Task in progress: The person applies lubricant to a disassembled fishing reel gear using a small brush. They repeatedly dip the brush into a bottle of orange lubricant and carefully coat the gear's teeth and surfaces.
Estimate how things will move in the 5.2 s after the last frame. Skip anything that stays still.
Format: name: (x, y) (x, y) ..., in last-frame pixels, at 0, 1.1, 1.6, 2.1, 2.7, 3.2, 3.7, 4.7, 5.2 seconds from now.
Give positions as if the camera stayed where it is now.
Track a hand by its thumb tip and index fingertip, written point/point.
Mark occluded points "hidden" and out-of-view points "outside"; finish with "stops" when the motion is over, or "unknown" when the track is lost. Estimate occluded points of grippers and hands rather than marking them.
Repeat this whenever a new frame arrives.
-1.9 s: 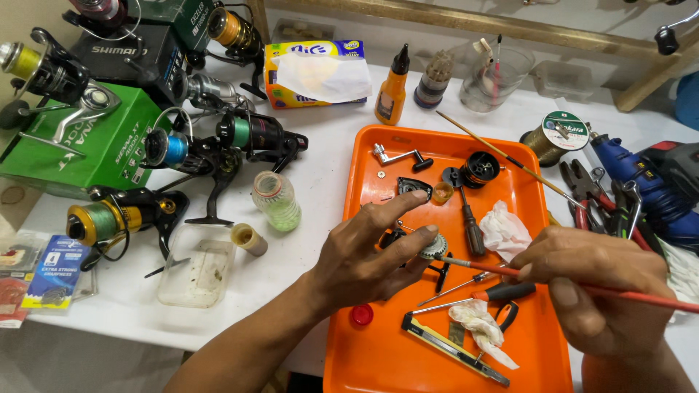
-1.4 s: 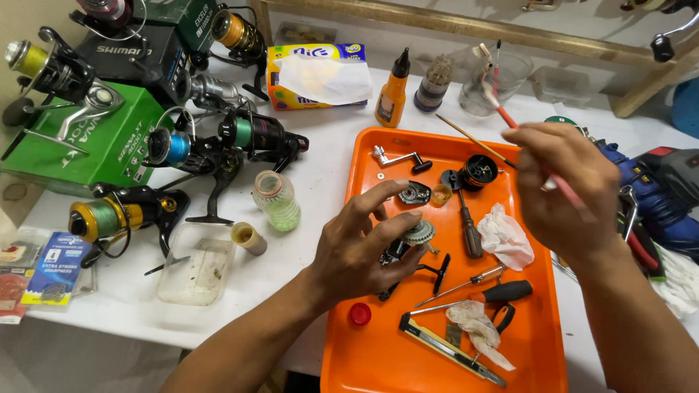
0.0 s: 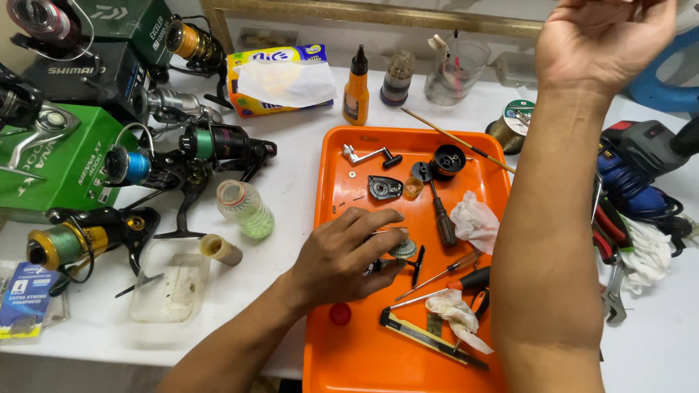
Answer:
red-handled paintbrush: (552, 212) (469, 164) (460, 171) (455, 171) (462, 171) (472, 169) (473, 168) (524, 221) (522, 240)
silver reel drive gear: (401, 247) (388, 225) (378, 212) (382, 212) (382, 213) (384, 217) (385, 216) (388, 227) (389, 227)
left hand: (403, 256)/(401, 235) (388, 226)/(385, 212) (382, 223)/(378, 196) (379, 223)/(382, 195) (379, 223)/(381, 196) (380, 223)/(384, 198) (383, 222)/(383, 201) (389, 228)/(385, 214) (390, 231)/(385, 214)
right hand: outside (519, 186)/(495, 201) (461, 156)/(457, 166) (440, 165)/(440, 173) (446, 165)/(443, 172) (458, 157)/(453, 167) (461, 158)/(456, 171) (536, 214)/(506, 213) (529, 233)/(499, 230)

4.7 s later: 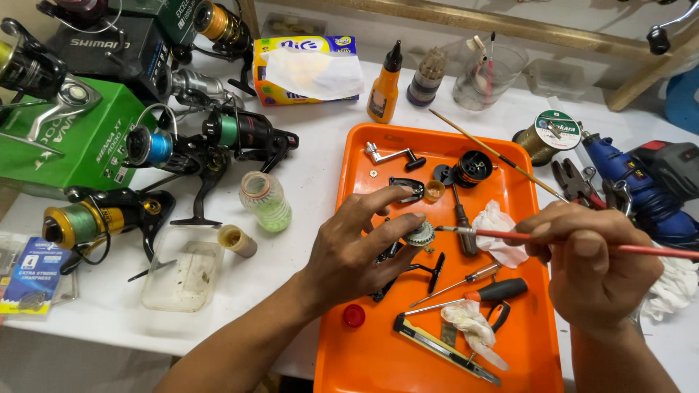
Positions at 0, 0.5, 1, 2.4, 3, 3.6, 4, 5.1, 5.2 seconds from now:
red-handled paintbrush: (568, 241) (564, 261) (578, 258) (564, 314) (567, 328) (551, 326) (584, 281) (591, 271) (590, 286)
silver reel drive gear: (419, 234) (421, 234) (422, 238) (428, 244) (430, 246) (429, 249) (433, 256) (438, 265) (437, 262)
left hand: (419, 234)/(419, 220) (420, 238)/(419, 220) (423, 242)/(422, 223) (418, 241)/(426, 229) (421, 244)/(427, 233) (421, 246)/(429, 237) (421, 248)/(432, 243) (430, 258)/(439, 256) (430, 257)/(439, 252)
right hand: (585, 236)/(546, 230) (575, 255)/(537, 247) (575, 251)/(538, 245) (549, 305)/(515, 284) (533, 316)/(504, 290) (536, 325)/(510, 296) (587, 274)/(545, 265) (583, 268)/(545, 259) (579, 281)/(540, 269)

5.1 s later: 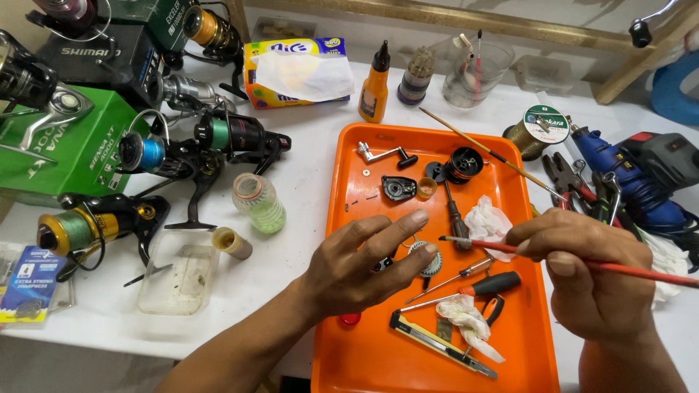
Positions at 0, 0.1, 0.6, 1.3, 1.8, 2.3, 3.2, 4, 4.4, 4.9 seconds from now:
red-handled paintbrush: (573, 261) (572, 275) (582, 246) (427, 223) (375, 184) (374, 196) (352, 183) stops
silver reel drive gear: (427, 261) (426, 257) (421, 248) (413, 278) (402, 233) (402, 238) (393, 219) stops
orange lubricant bottle with black nozzle: (374, 90) (374, 90) (374, 90) (374, 90) (374, 90) (371, 85) (502, 189) (482, 193) (484, 193) (508, 193)
left hand: (419, 254)/(427, 252) (419, 253)/(427, 248) (413, 246)/(416, 234) (407, 312)/(422, 263) (407, 246)/(401, 221) (397, 239)/(403, 225) (369, 219)/(388, 208) (370, 219)/(388, 205) stops
right hand: (565, 258)/(530, 251) (561, 271)/(525, 261) (568, 236)/(540, 226) (439, 250)/(439, 248) (413, 127)/(417, 114) (369, 97)/(377, 88) (511, 179)/(509, 152) (493, 167)/(494, 164) (491, 170)/(495, 165) (507, 196)/(500, 163)

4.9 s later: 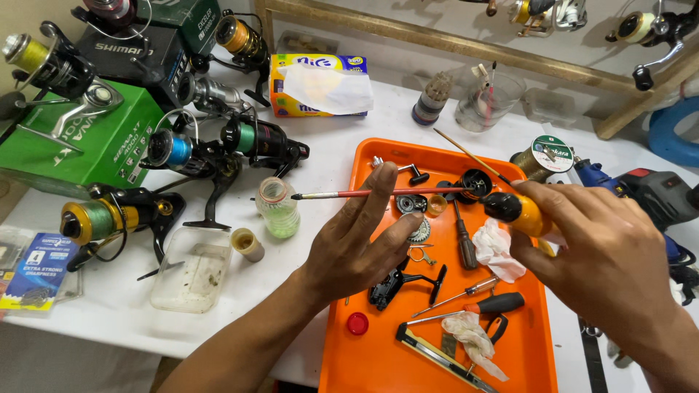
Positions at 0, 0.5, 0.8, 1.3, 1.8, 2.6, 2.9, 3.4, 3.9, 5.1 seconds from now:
red-handled paintbrush: (380, 193) (380, 196) (382, 198) (378, 195) (401, 201) (415, 217) (425, 229) (591, 216) (582, 282) (578, 281)
silver reel drive gear: (417, 229) (421, 233) (421, 234) (421, 232) (428, 243) (438, 265) (443, 276) (442, 273) (439, 260) (442, 261)
orange lubricant bottle with black nozzle: (532, 215) (512, 211) (513, 211) (548, 182) (407, 100) (399, 108) stops
left hand: (397, 226)/(411, 217) (398, 230)/(416, 217) (398, 230)/(416, 219) (399, 229)/(413, 218) (424, 243)/(424, 228) (427, 263)/(434, 251) (439, 275)/(439, 263) (440, 274)/(448, 269) (439, 256)/(441, 254) (434, 254)/(444, 252)
right hand: (524, 218)/(520, 187) (520, 199)/(516, 184) (514, 193)/(515, 185) (528, 193)/(536, 167) (405, 113)/(403, 101) (442, 237)/(428, 209) (460, 251)/(444, 219) (654, 222)/(608, 217) (601, 285)/(564, 270) (599, 284)/(561, 269)

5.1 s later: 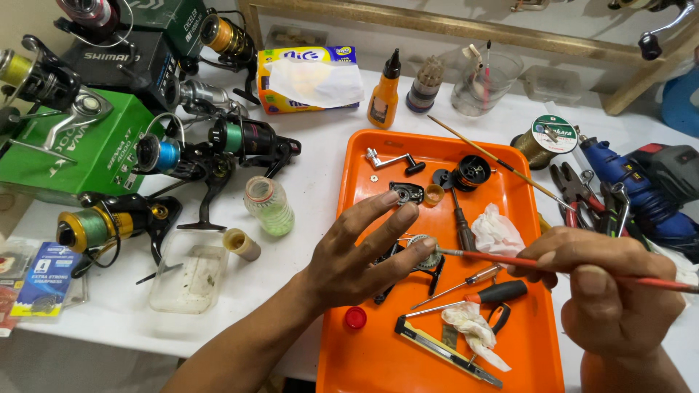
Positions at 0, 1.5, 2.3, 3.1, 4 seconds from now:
red-handled paintbrush: (570, 269) (575, 256) (574, 291) (576, 292) (532, 325)
right hand: (590, 271)/(553, 257) (601, 254)/(562, 248) (594, 294)/(551, 282) (589, 298)/(553, 279) (554, 343)/(513, 306)

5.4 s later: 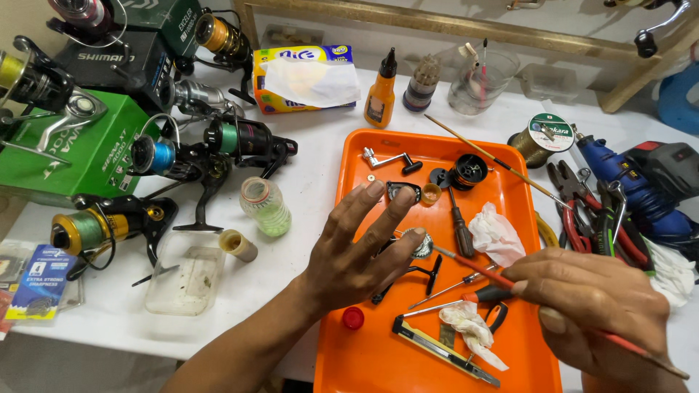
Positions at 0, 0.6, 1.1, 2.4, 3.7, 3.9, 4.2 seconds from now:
red-handled paintbrush: (552, 308) (571, 270) (572, 266) (570, 279) (575, 244) (567, 271) (564, 279)
silver reel drive gear: (419, 245) (426, 259) (427, 258) (423, 256) (416, 242) (411, 235) (406, 231)
left hand: (409, 241)/(413, 237) (420, 256)/(424, 247) (421, 252)/(428, 248) (417, 266)/(419, 245) (427, 270)/(413, 228) (420, 262)/(411, 226) (414, 253)/(406, 228)
right hand: (546, 318)/(516, 288) (580, 269)/(548, 256) (582, 266)/(549, 250) (606, 273)/(565, 268) (612, 246)/(574, 238) (601, 274)/(555, 261) (583, 290)/(543, 265)

